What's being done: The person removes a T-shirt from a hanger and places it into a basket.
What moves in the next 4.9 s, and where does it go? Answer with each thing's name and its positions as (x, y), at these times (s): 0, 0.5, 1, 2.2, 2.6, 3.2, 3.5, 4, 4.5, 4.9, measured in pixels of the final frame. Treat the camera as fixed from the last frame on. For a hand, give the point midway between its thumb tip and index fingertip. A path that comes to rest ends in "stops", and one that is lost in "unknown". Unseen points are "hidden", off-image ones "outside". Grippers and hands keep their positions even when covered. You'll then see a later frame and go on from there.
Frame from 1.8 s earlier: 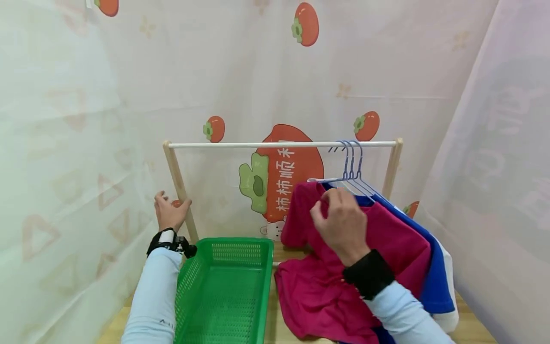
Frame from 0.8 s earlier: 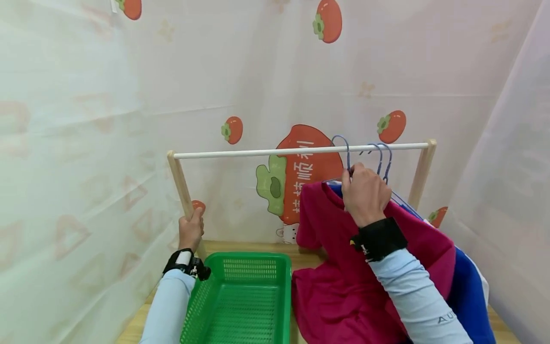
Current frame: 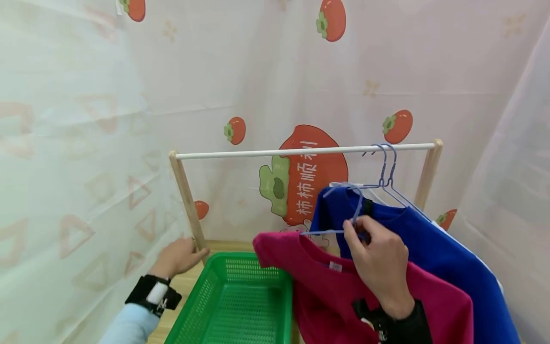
magenta T-shirt: (348, 301) (339, 309) (341, 314) (350, 315) stops
blue wire hanger: (351, 232) (343, 266) (344, 282) (381, 268) (381, 267) (383, 267) (383, 267) (380, 266) (374, 267) (370, 265)
left hand: (207, 253) (278, 279) (284, 295) (269, 283) (270, 286) (270, 288) (270, 290) (268, 296) (266, 302) (265, 304)
right hand: (344, 227) (338, 264) (336, 276) (377, 256) (380, 254) (381, 252) (381, 250) (378, 249) (372, 247) (369, 246)

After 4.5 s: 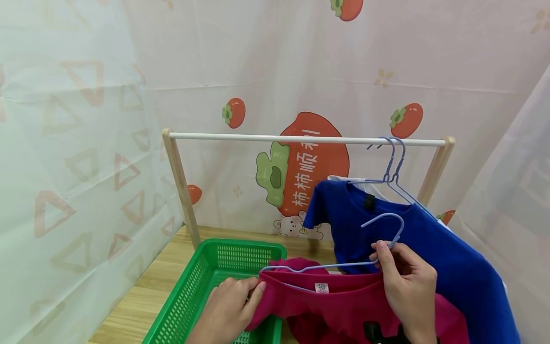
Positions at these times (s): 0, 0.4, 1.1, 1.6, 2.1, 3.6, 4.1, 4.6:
magenta T-shirt: (345, 312) (345, 312) (333, 314) (321, 313) (320, 312) (331, 314) (320, 312) (321, 309)
blue wire hanger: (375, 265) (371, 263) (343, 275) (305, 278) (284, 260) (332, 191) (330, 199) (330, 199)
left hand: (261, 296) (260, 299) (268, 303) (282, 311) (286, 320) (284, 326) (286, 330) (294, 309)
right hand: (375, 245) (373, 243) (343, 253) (302, 266) (284, 242) (331, 170) (317, 283) (316, 324)

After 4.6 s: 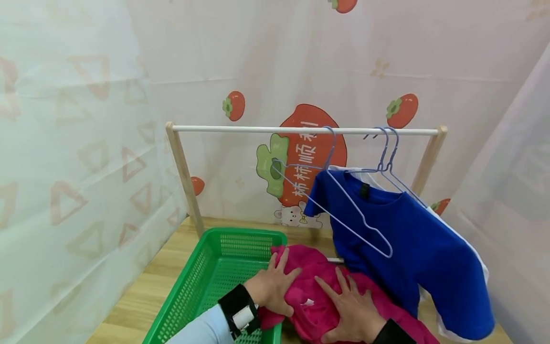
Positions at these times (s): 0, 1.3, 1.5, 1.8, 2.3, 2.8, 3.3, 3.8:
magenta T-shirt: (320, 294) (279, 234) (257, 229) (241, 270) (235, 286) stops
blue T-shirt: (391, 247) (391, 247) (391, 247) (391, 247) (391, 247) (391, 247) (357, 243) hidden
left hand: (294, 293) (264, 211) (242, 203) (229, 232) (194, 188) (189, 173) (189, 178) unknown
right hand: (314, 307) (277, 200) (256, 192) (239, 226) (272, 241) (382, 182) (381, 175) unknown

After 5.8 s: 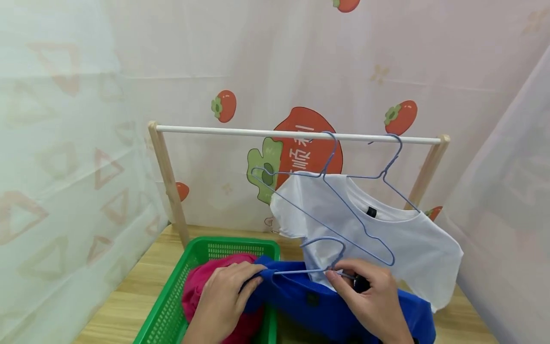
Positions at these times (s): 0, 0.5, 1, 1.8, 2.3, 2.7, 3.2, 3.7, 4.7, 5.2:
blue T-shirt: (331, 311) (322, 312) (330, 310) (349, 307) (356, 308) (359, 307) (355, 309) (328, 314) (315, 320) (317, 317)
blue wire hanger: (328, 273) (315, 269) (336, 265) (369, 263) (383, 264) (392, 264) (386, 265) (349, 270) (288, 221) (295, 180)
left hand: (261, 276) (269, 274) (266, 272) (267, 271) (270, 274) (271, 278) (276, 283) (281, 284) (288, 298) (288, 299)
right hand: (324, 274) (312, 274) (334, 266) (365, 258) (381, 261) (390, 256) (393, 248) (351, 254) (295, 199) (288, 154)

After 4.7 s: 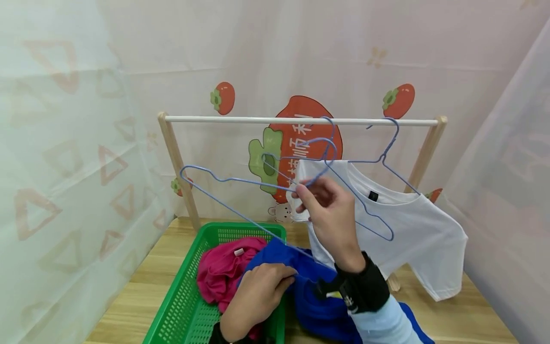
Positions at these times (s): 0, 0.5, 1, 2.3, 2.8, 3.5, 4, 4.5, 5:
blue T-shirt: (320, 301) (321, 300) (320, 296) (308, 292) (268, 244) (246, 290) (246, 296) stops
white T-shirt: (378, 239) (378, 239) (378, 239) (378, 239) (378, 239) (378, 239) (378, 239) (378, 239) (401, 253)
blue wire hanger: (290, 208) (296, 169) (297, 177) (296, 181) stops
blue wire hanger: (382, 167) (382, 167) (382, 167) (382, 167) (382, 167) (382, 167) (382, 167) (382, 167) (398, 149)
left hand: (293, 281) (293, 283) (294, 282) (287, 282) (259, 250) (230, 253) (216, 213) (184, 177) (186, 180)
right hand: (296, 186) (288, 144) (296, 156) (322, 292) (274, 250) (262, 269) (362, 208) (382, 174) (392, 151)

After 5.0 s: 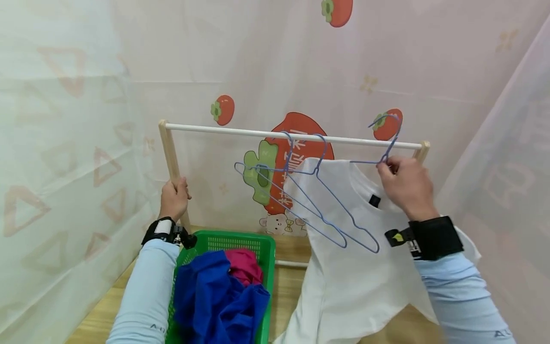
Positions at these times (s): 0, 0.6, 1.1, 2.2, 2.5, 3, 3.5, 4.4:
white T-shirt: (361, 258) (406, 313) (389, 318) (341, 308) (343, 311) (347, 310) (351, 309) (356, 307)
blue wire hanger: (382, 167) (415, 248) (393, 269) (331, 267) (338, 268) (351, 265) (366, 263) (397, 262)
left hand: (180, 183) (180, 188) (243, 229) (286, 281) stops
right hand: (377, 169) (412, 250) (390, 272) (325, 265) (333, 264) (346, 260) (361, 254) (394, 249)

